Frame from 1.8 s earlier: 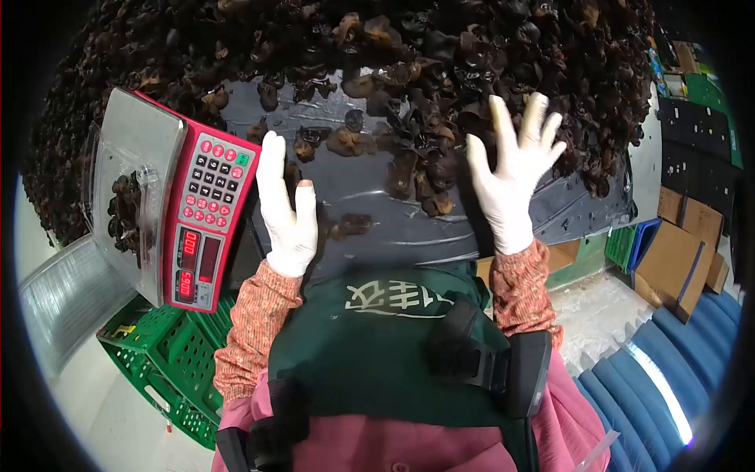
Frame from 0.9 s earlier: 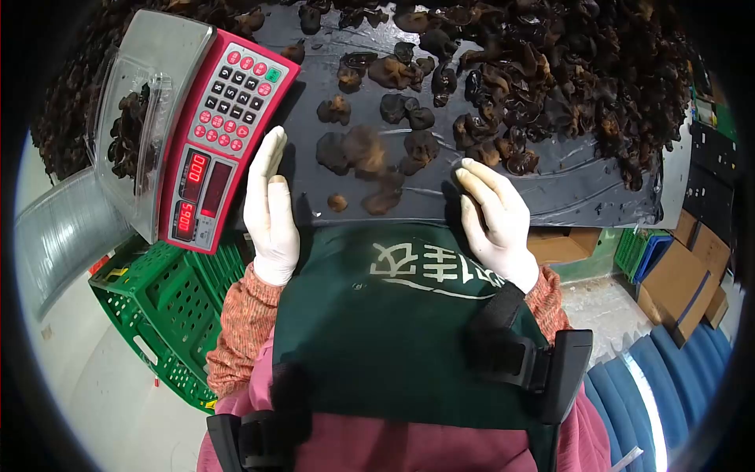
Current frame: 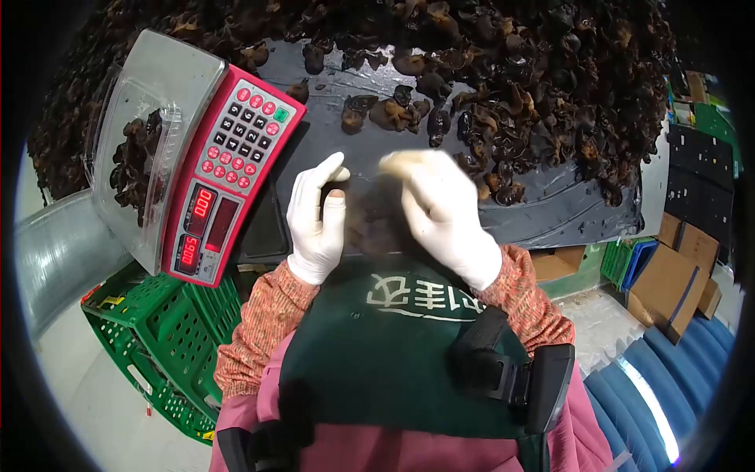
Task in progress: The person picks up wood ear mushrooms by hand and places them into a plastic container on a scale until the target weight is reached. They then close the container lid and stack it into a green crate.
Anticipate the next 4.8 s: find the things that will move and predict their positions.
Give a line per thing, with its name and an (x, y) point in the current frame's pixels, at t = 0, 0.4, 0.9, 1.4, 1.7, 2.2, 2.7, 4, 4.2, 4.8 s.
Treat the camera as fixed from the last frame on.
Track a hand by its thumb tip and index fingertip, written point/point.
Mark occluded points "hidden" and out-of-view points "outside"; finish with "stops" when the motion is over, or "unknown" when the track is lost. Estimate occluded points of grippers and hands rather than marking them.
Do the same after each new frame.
handful of wood ear mushrooms: (373, 212) (366, 197) (364, 212) (363, 210) (371, 215) (362, 227) (277, 212) (141, 127) (141, 127) (137, 169)
left hand: (336, 190)/(335, 154) (338, 153)/(332, 118) (342, 170)/(352, 157) (348, 231)/(339, 154) (343, 252)/(335, 175) (359, 248)/(351, 196) (275, 236)/(236, 175) (141, 100)/(132, 86) (143, 112)/(126, 107) (265, 224)/(243, 194)
right hand: (404, 184)/(388, 165) (386, 215)/(390, 210) (438, 206)/(438, 194) (511, 244)/(510, 229) (411, 232)/(412, 195) (375, 251)/(374, 215) (300, 228)/(275, 180) (219, 91)/(205, 64) (255, 90)/(245, 62) (313, 101)/(269, 106)

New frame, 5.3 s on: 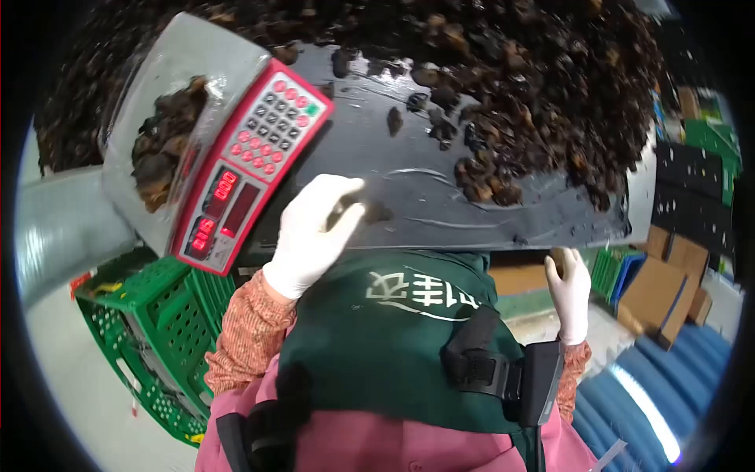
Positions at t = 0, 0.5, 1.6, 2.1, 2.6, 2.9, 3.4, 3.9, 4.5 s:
handful of wood ear mushrooms: (484, 183) (484, 183) (486, 189) (423, 171) (143, 130) (142, 131) hidden hidden hidden
left hand: (360, 210)/(359, 187) (384, 221)/(385, 210) (473, 192)/(483, 162) (424, 174)/(424, 143) (132, 149)/(116, 113) (107, 191)/(91, 158) (294, 177)/(298, 145) (388, 189)/(389, 165) (401, 124)/(410, 121)
right hand: (551, 258)/(555, 252) (519, 231)/(525, 217) (499, 202)/(500, 194) (443, 189)/(444, 170) (171, 108)/(162, 95) (345, 65)/(332, 40) (558, 147)/(572, 131) (450, 134)/(455, 122) (449, 136)/(445, 122)

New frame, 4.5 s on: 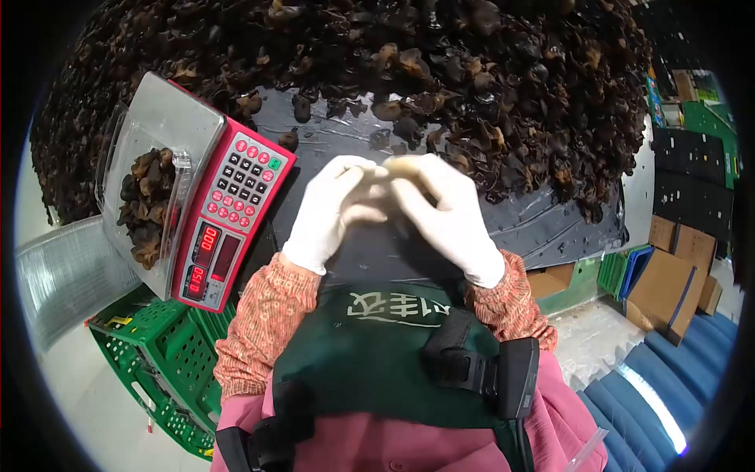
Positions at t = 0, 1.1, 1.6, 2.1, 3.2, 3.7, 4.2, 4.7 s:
handful of wood ear mushrooms: hidden (357, 207) (370, 207) (356, 216) (349, 210) (331, 234) (372, 248) (145, 230)
small wood ear mushroom piece: hidden hidden (400, 135) (402, 141) (530, 295) hidden hidden hidden
left hand: (356, 172)/(368, 165) (340, 166)/(379, 173) (353, 158)/(387, 164) (347, 183)/(371, 181) (312, 165)/(368, 165) (306, 207)/(342, 207) (347, 215)/(389, 220) (107, 238)/(119, 191)
right hand: (399, 183)/(396, 169) (460, 141)/(461, 119) (395, 196)/(395, 177) (431, 145)/(424, 135) (533, 295)/(538, 289) (407, 219)/(412, 207) (393, 261)/(392, 228) (434, 214)/(424, 194)

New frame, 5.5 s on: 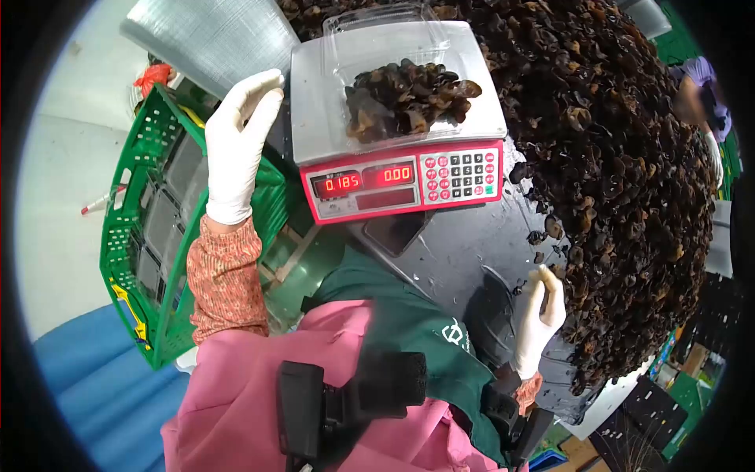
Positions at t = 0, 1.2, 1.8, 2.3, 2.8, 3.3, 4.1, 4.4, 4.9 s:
dark wood ear mushroom piece: hidden hidden (399, 92) (553, 176) hidden hidden hidden hidden hidden
left hand: (277, 99)/(278, 79) (294, 128)/(300, 112) (290, 143)/(290, 123) (285, 145)/(288, 123) (294, 97)/(302, 80) (318, 118)/(317, 92) (312, 103)/(320, 80) stops
right hand: (537, 283)/(539, 268) (483, 104)/(475, 88) (393, 88)/(392, 75) (571, 175)/(564, 169) (520, 414)/(529, 418) (567, 244)/(589, 238) (579, 335)/(600, 323) (576, 331)/(590, 321) (529, 298)/(533, 291)

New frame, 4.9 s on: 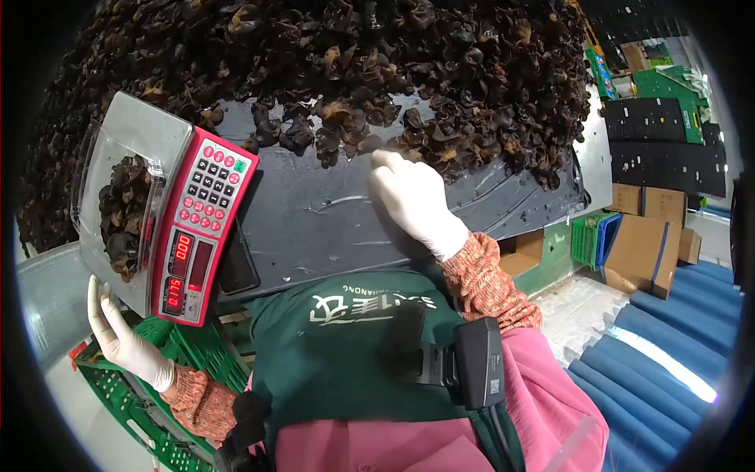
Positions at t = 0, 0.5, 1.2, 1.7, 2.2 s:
few brown wood ear mushrooms: (412, 167) (412, 167) (401, 163) (204, 198) (120, 209)
left hand: (101, 301)/(92, 280) (103, 289)/(93, 269) (197, 257)/(177, 224) (198, 242)/(163, 215) (113, 247)/(97, 235)
right hand: (385, 185)/(380, 177) (447, 148)/(451, 134) (426, 144)/(413, 150) (363, 163)/(340, 166) (320, 167)/(302, 158)

